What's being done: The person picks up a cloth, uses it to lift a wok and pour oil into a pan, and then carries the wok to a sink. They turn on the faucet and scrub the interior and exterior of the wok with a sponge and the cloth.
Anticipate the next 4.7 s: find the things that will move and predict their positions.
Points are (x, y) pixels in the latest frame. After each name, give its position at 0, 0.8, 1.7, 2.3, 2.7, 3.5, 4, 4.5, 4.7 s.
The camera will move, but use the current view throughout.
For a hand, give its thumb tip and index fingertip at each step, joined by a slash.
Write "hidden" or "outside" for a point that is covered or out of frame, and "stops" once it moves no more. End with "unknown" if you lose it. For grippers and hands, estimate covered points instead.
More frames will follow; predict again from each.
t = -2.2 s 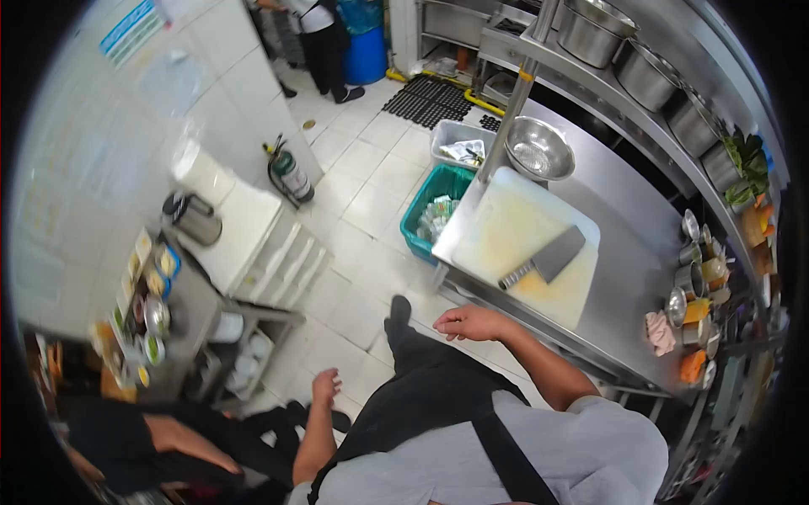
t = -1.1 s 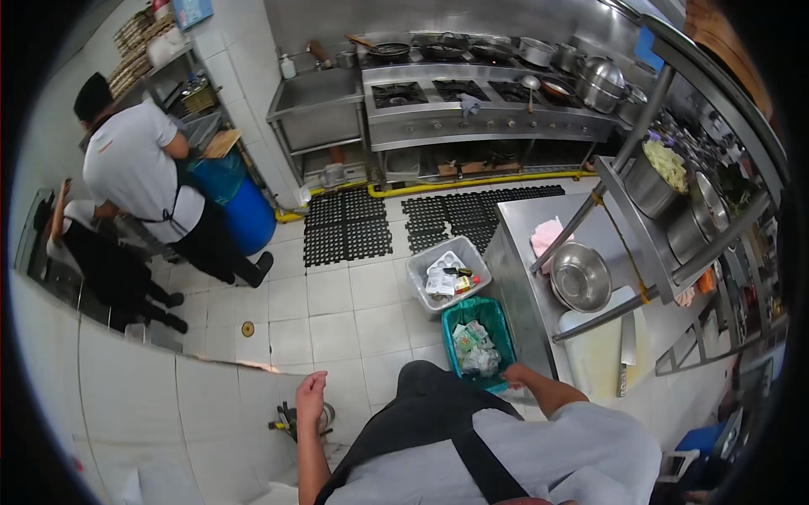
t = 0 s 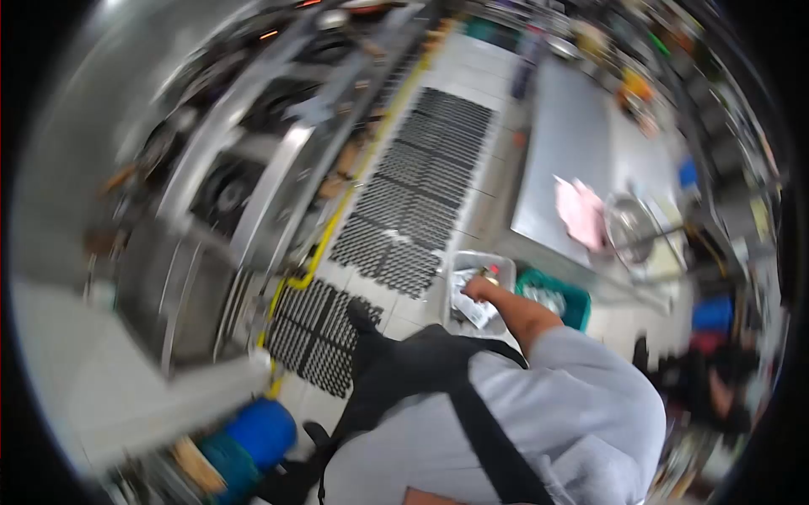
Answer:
pink cloth: (580, 212) (573, 198) (399, 49) (388, 27) (548, 96) hidden hidden hidden hidden
grey cloth: (307, 111) (307, 111) (314, 107) (283, 47) (338, 28) (377, 25) (323, 5) (348, 34) (351, 26)
left hand: (329, 424)/(331, 424) (301, 233)/(305, 237) (320, 102)/(319, 94) (255, 35)/(277, 30) (316, 10)/(336, 9) (363, 20)/(373, 26) outside (333, 22)/(335, 24) (337, 25)/(337, 27)
right hand: (462, 296)/(466, 291) (572, 201)/(577, 196) (419, 42)/(411, 58) (399, 29)/(399, 34) (544, 91)/(555, 97) (372, 7)/(366, 14) outside (375, 18)/(371, 21) (369, 4)/(362, 5)

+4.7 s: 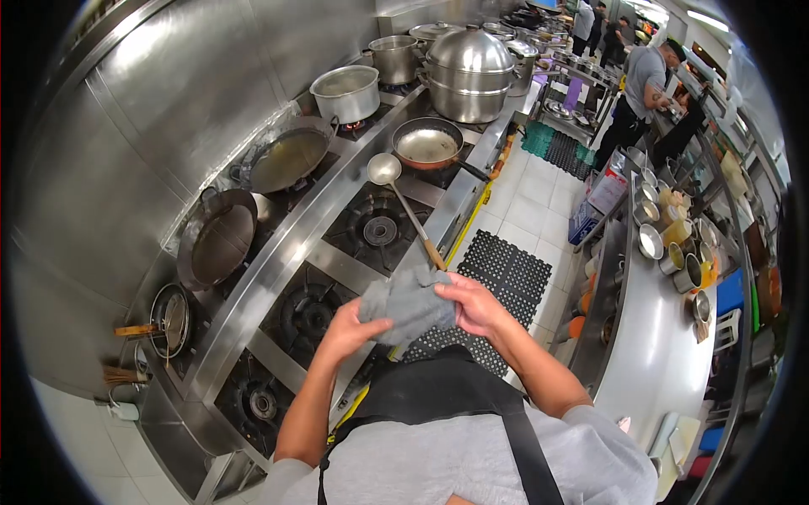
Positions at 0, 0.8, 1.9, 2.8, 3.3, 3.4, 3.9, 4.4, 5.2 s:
pink cloth: hidden hidden hidden (624, 442) (605, 445) (607, 430) (481, 306) (436, 319) (438, 312)
grey cloth: (407, 304) (416, 314) (400, 292) (459, 312) (491, 324) (464, 322) (265, 314) (236, 337) (220, 347)
left hand: (386, 317)/(386, 306) (373, 324)/(367, 293) (377, 263)/(384, 261) (441, 293)/(456, 299) (494, 313)/(509, 316) (444, 295)/(482, 300) (245, 318)/(253, 302) (221, 339)/(224, 326) (205, 346)/(212, 331)
right hand: (439, 287)/(428, 280) (480, 274)/(470, 268) (434, 276)/(430, 274) (448, 331)/(456, 321) (610, 442)/(619, 437) (604, 429)/(621, 418) (486, 302)/(478, 290) (432, 317)/(436, 317) (394, 323)/(400, 323)

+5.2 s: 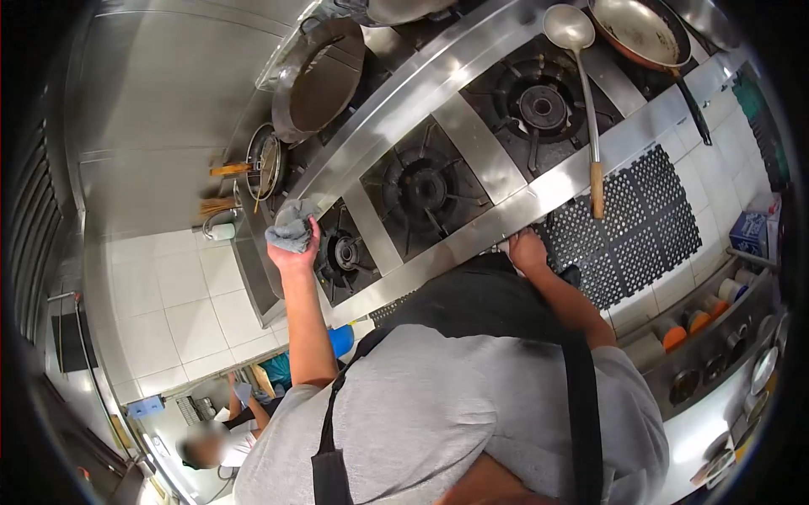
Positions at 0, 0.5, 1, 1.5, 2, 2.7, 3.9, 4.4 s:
pink cloth: (564, 277) (569, 278) (562, 258) (555, 236) (505, 199) (514, 204) stops
grey cloth: (291, 226) (300, 166) (303, 144) (302, 146) (304, 194) (332, 239) (339, 211) (330, 217)
left hand: (273, 226)/(283, 209) (285, 164)/(289, 164) (284, 134)/(293, 134) (288, 132)/(295, 144) (286, 189)/(293, 187) (317, 232)/(324, 229) (326, 203)/(330, 199) (317, 207)/(322, 204)
right hand: (512, 235)/(520, 235) (559, 237)/(550, 263) (539, 295)/(532, 290) (542, 237)/(536, 234) (487, 226)/(489, 197) (426, 153)/(435, 154) (437, 178)/(441, 178) (420, 176)/(431, 179)

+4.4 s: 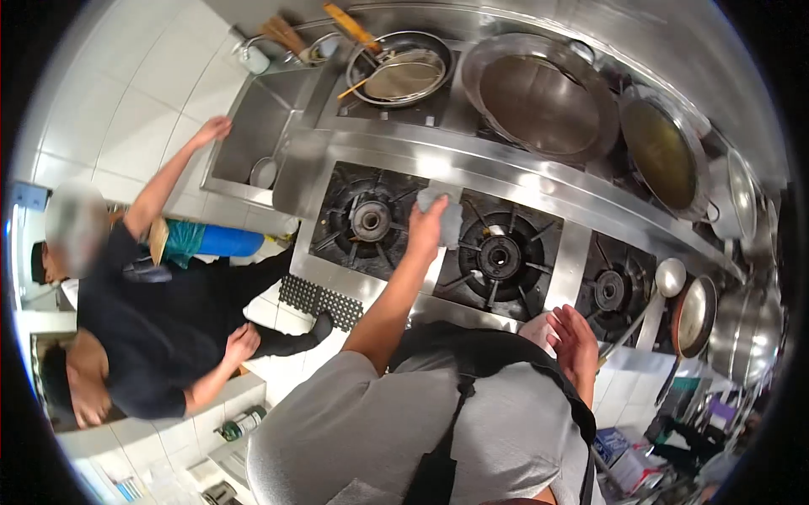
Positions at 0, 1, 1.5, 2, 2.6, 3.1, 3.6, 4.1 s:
grey cloth: (441, 216) (439, 216) (453, 217) (452, 219) (451, 220) (456, 218) stops
left hand: (444, 197)/(441, 192) (438, 198)/(437, 196) (453, 197)/(455, 198) (450, 198)/(455, 199) (453, 199)/(455, 200) (456, 199)/(459, 199) stops

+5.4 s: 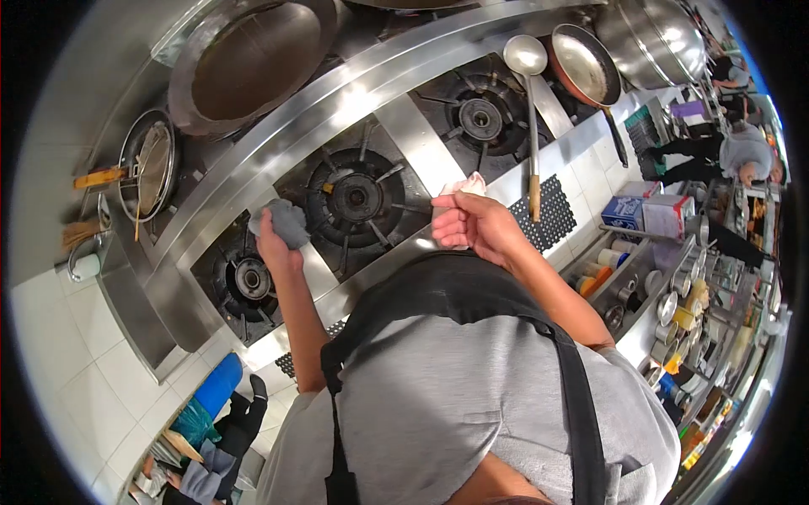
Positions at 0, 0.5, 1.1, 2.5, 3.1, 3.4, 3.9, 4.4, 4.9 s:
pink cloth: (463, 192) (463, 192) (463, 192) (463, 192) (463, 192) (463, 192) (456, 211) (477, 228) (453, 207)
grey cloth: (283, 222) (272, 219) (245, 238) (239, 237) (236, 255) (237, 247) (227, 220) (224, 135) (224, 140)
left hand: (266, 210)/(272, 205) (247, 218)/(256, 201) (224, 234)/(241, 200) (220, 228)/(230, 202) (217, 238)/(239, 216) (219, 231)/(246, 195) (204, 233)/(208, 204) (192, 135)/(210, 119) (211, 125)/(205, 161)
right hand: (461, 192)/(437, 206) (463, 192)/(437, 207) (462, 195)/(435, 209) (457, 193)/(432, 207) (455, 196)/(428, 211) (466, 191)/(441, 202) (449, 230)/(443, 206) (463, 253)/(449, 250) (440, 210)/(428, 210)

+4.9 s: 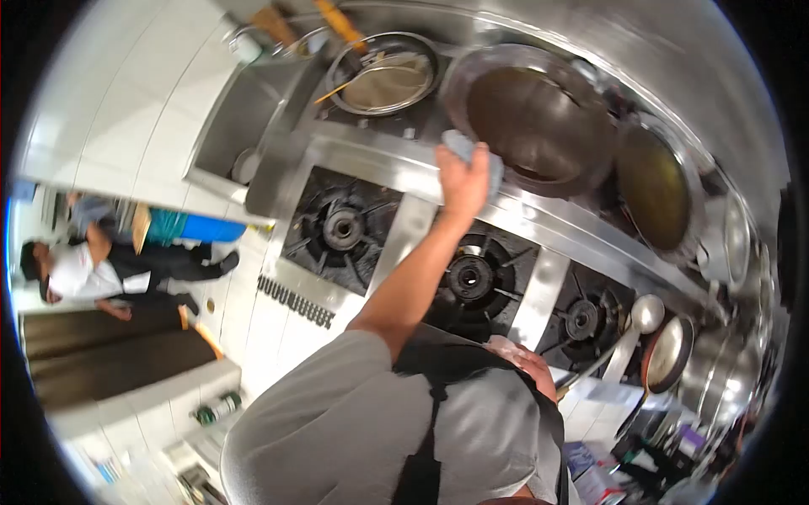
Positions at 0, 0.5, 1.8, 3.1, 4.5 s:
pink cloth: (508, 351) (508, 335) (607, 62) (633, 108) (660, 448)
grey cloth: (473, 160) (468, 158) (477, 162) (432, 153) (629, 338)
large wok of dark oil: (528, 120) (541, 113) (536, 110) (546, 137) (637, 415)
left hand: (483, 145)/(440, 146) (477, 139)/(447, 144) (482, 148)/(470, 139) (440, 141)/(439, 134) (643, 339)/(636, 332)
right hand: (516, 359)/(508, 348) (509, 333)/(499, 325) (603, 58)/(624, 69) (628, 104)/(638, 107) (658, 450)/(659, 453)

